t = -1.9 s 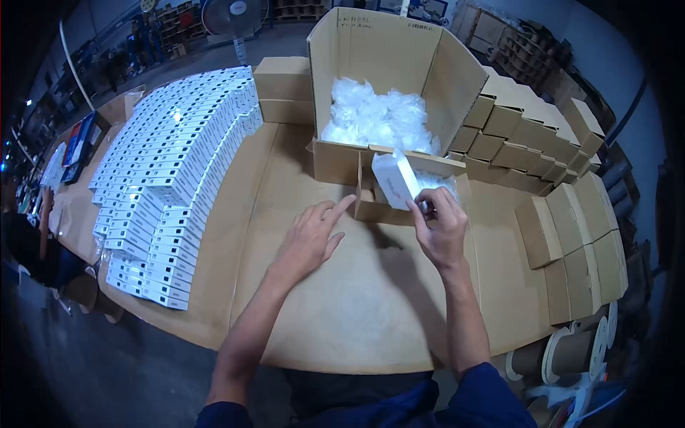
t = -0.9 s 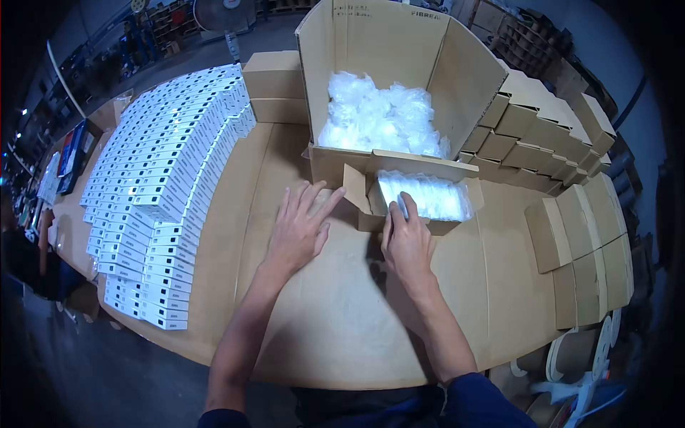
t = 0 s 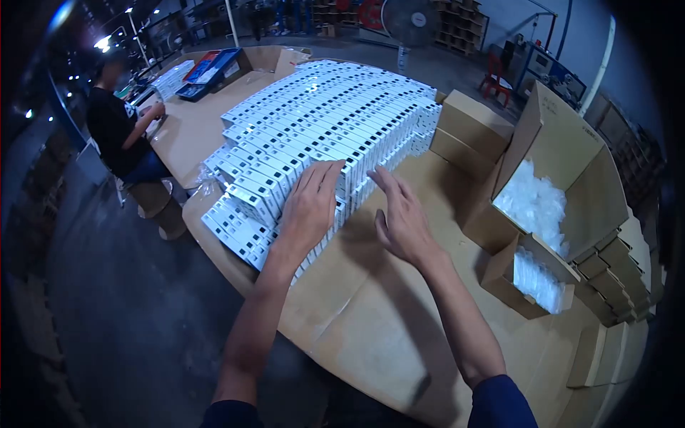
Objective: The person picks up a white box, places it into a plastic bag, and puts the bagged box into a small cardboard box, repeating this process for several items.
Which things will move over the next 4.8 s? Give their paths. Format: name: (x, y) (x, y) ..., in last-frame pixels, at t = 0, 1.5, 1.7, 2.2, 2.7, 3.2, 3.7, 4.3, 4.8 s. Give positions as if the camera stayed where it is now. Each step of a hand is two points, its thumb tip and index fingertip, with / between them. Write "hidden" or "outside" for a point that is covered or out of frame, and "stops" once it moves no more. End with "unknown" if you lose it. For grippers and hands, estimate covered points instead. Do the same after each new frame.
small white box: (335, 175) (587, 212) (586, 210) (574, 200) (584, 186) (563, 287) (500, 366) (485, 377) (488, 379)
clear plastic bag: hidden hidden (535, 223) (557, 197) (561, 179) (537, 305) (483, 375) (476, 385) (465, 374)
left hand: (331, 192)/(340, 164) (535, 217)/(540, 213) (526, 221)/(528, 218) (563, 181)/(557, 175) (565, 154)/(561, 150) (539, 272)/(537, 286) (475, 353)/(477, 360) (485, 372)/(494, 366) (475, 339)/(468, 311)
right hand: (386, 213)/(379, 169) (585, 220)/(578, 212) (581, 219)/(577, 209) (564, 199)/(560, 196) (570, 200)/(572, 182) (553, 305)/(548, 306) (487, 383)/(486, 374) (469, 393)/(474, 385) (474, 392)/(475, 393)

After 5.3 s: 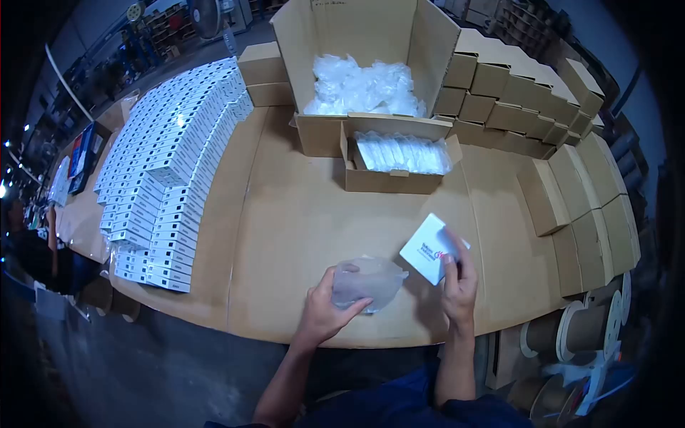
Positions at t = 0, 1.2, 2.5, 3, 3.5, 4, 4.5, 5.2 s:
small white box: (432, 248) (363, 272) (360, 271) (363, 260) (358, 267) (357, 255) (366, 205) (357, 138)
clear plastic bag: (367, 284) (360, 300) (357, 270) (360, 259) (355, 264) (355, 255) (362, 204) (357, 136)
left hand: (367, 301)/(352, 270) (333, 280)/(348, 269) (341, 265)/(348, 254) (334, 248)/(349, 250) (324, 251)/(328, 242) (345, 266)/(344, 250) (331, 226)/(321, 186) (322, 176)/(332, 141)
right hand: (440, 257)/(444, 233) (385, 261)/(392, 239) (387, 256)/(389, 242) (394, 251)/(392, 240) (372, 278)/(370, 256) (375, 268)/(377, 247) (385, 220)/(391, 209) (355, 150)/(362, 137)

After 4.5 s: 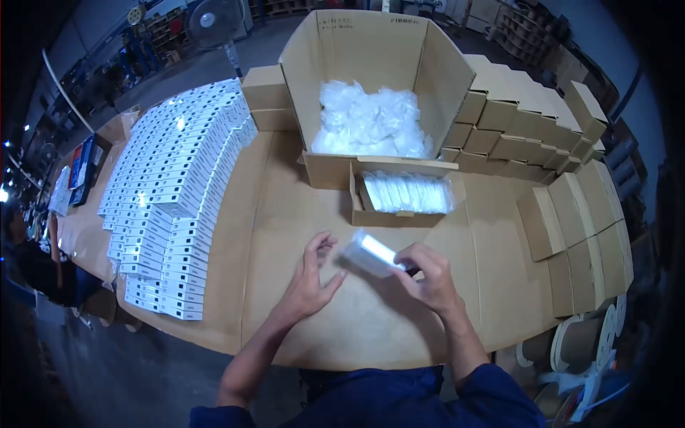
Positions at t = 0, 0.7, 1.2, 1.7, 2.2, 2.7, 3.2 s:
small white box: (375, 255) (366, 183) (360, 190) (355, 193) (355, 193) (355, 193) hidden
clear plastic bag: (371, 254) (366, 181) (360, 189) (355, 193) (355, 193) (355, 193) hidden
small white box: hidden hidden hidden hidden (162, 213) (168, 217) (279, 184)
left hand: (341, 271)/(332, 235) (331, 217)/(341, 186) (325, 208)/(337, 185) (314, 238)/(311, 203) (173, 222)/(157, 200) (172, 224)/(167, 209) (277, 223)/(277, 202)
right hand: (392, 268)/(398, 260) (364, 196)/(371, 183) (362, 222)/(361, 194) (367, 227)/(369, 199) (208, 213)/(185, 189) (193, 204)/(172, 177) (291, 188)/(280, 169)

